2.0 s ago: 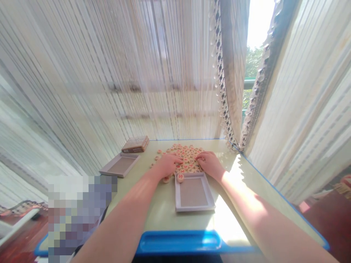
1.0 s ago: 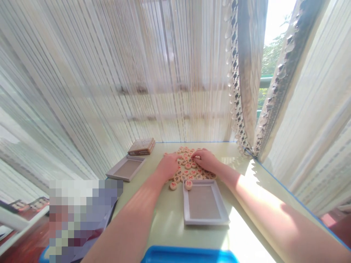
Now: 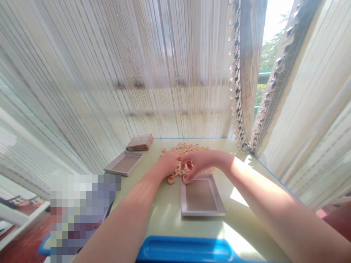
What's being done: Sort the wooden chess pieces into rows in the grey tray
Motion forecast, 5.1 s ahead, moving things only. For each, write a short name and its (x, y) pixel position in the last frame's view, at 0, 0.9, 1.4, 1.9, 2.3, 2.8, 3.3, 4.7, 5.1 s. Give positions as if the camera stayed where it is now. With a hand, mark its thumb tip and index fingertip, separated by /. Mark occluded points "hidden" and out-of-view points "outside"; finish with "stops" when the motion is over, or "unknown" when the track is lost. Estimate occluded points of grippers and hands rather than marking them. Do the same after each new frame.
round wooden chess piece with red character: hidden (191, 156) (188, 160) (195, 192) (191, 192) (190, 190) (187, 189) stops
left hand: (177, 160)/(182, 161) (174, 161)/(182, 157) (170, 159)/(175, 157) (160, 153)/(166, 151) (170, 171)/(174, 168) (171, 176)/(182, 168) (177, 175)/(184, 177) (174, 174)/(182, 177) (172, 173)/(179, 175)
right hand: (188, 182)/(183, 172) (189, 158)/(186, 155) (188, 161)/(190, 161) (196, 193)/(198, 192) (193, 199)/(195, 192) (191, 197)/(193, 192) (188, 195)/(188, 189) (196, 194)/(190, 198) (201, 182)/(192, 178)

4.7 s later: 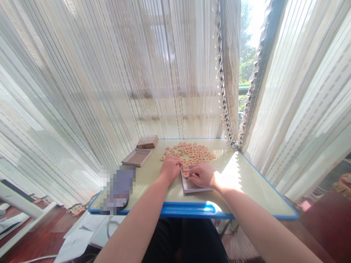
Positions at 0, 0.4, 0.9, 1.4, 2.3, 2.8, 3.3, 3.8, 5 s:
left hand: (177, 164)/(183, 167) (175, 164)/(180, 165) (168, 161)/(173, 161) (170, 155)/(175, 151) (180, 153)/(183, 153) (181, 155)/(185, 155) (178, 156)/(183, 155) (178, 153)/(181, 151) (180, 154)/(183, 155)
right hand: (193, 176)/(189, 179) (197, 169)/(190, 166) (199, 158)/(196, 157) (207, 155)/(205, 154) (211, 157)/(207, 152) (214, 154)/(210, 152) (212, 154)/(210, 151) stops

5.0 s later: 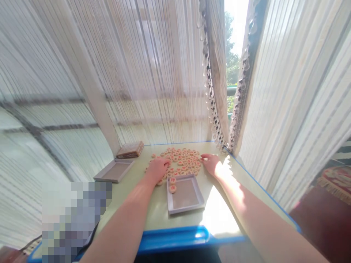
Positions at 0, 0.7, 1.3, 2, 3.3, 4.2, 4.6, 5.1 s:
left hand: (167, 164)/(171, 164) (164, 164)/(166, 165) (159, 164)/(163, 162) (146, 169)/(152, 163) (152, 182)/(149, 182) (160, 182)/(157, 180) (159, 183)/(158, 180) (159, 183)/(161, 180)
right hand: (202, 159)/(200, 157) (203, 160)/(203, 160) (203, 161)/(200, 160) (200, 162)/(199, 161) (199, 164)/(197, 164) (187, 170)/(184, 167) (181, 178)/(178, 175) (182, 175)/(180, 174)

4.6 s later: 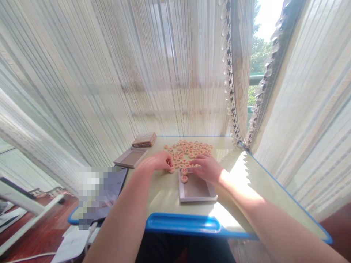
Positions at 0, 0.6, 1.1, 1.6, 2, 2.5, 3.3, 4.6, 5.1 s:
left hand: (171, 171)/(170, 169) (171, 171)/(172, 168) (178, 158)/(180, 158) (174, 156)/(180, 154) (175, 158)/(181, 157) (174, 156)/(179, 151) (168, 155)/(172, 154) (167, 148)/(168, 149) (163, 151)/(165, 148)
right hand: (192, 168)/(189, 165) (194, 166)/(192, 165) (194, 163)/(189, 163) (194, 162)/(190, 163) (194, 162)/(191, 161) (194, 163)/(191, 164) (197, 160)/(193, 163) (185, 147)/(181, 148) (184, 148)/(182, 148)

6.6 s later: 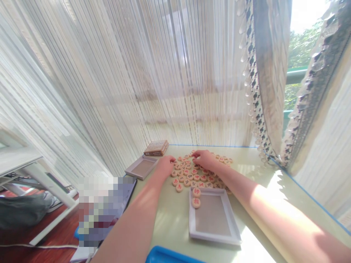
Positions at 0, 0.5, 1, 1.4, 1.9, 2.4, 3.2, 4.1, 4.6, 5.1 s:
round wooden chess piece with red character: hidden (185, 158) (186, 158) (187, 159) (187, 157) (190, 156) (211, 181) (195, 203) stops
left hand: (173, 164)/(175, 162) (188, 161)/(188, 157) (187, 157)/(187, 159) (185, 159)/(187, 158) (186, 157)/(189, 159) (186, 157)/(188, 158) (174, 155)/(182, 158) (190, 205)/(199, 203) (191, 205)/(198, 204) (187, 202)/(196, 204)
right hand: (195, 160)/(192, 156) (188, 158)/(188, 155) (191, 160)/(188, 153) (189, 161)/(187, 158) (189, 159)/(188, 157) (190, 158)/(191, 157) (208, 182)/(212, 180) (199, 205)/(197, 197) (201, 205)/(198, 201) (200, 204)/(198, 202)

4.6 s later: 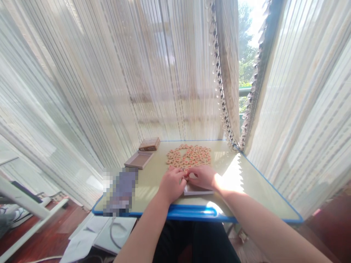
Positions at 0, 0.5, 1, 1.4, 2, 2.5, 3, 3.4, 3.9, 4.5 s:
left hand: (183, 178)/(188, 177) (181, 177)/(187, 178) (181, 177)/(187, 177) (181, 177)/(187, 177) (178, 175)/(184, 175) (180, 176)/(185, 176) (179, 170)/(182, 169) (179, 156)/(184, 155) (183, 155)/(183, 156) (183, 156)/(182, 157)
right hand: (190, 178)/(188, 177) (189, 177)/(188, 177) (189, 178)/(189, 178) (189, 178)/(190, 178) (195, 177)/(193, 179) (194, 178)/(190, 180) (192, 173)/(190, 173) (196, 164)/(192, 163) (196, 162)/(192, 159) (197, 161)/(194, 161)

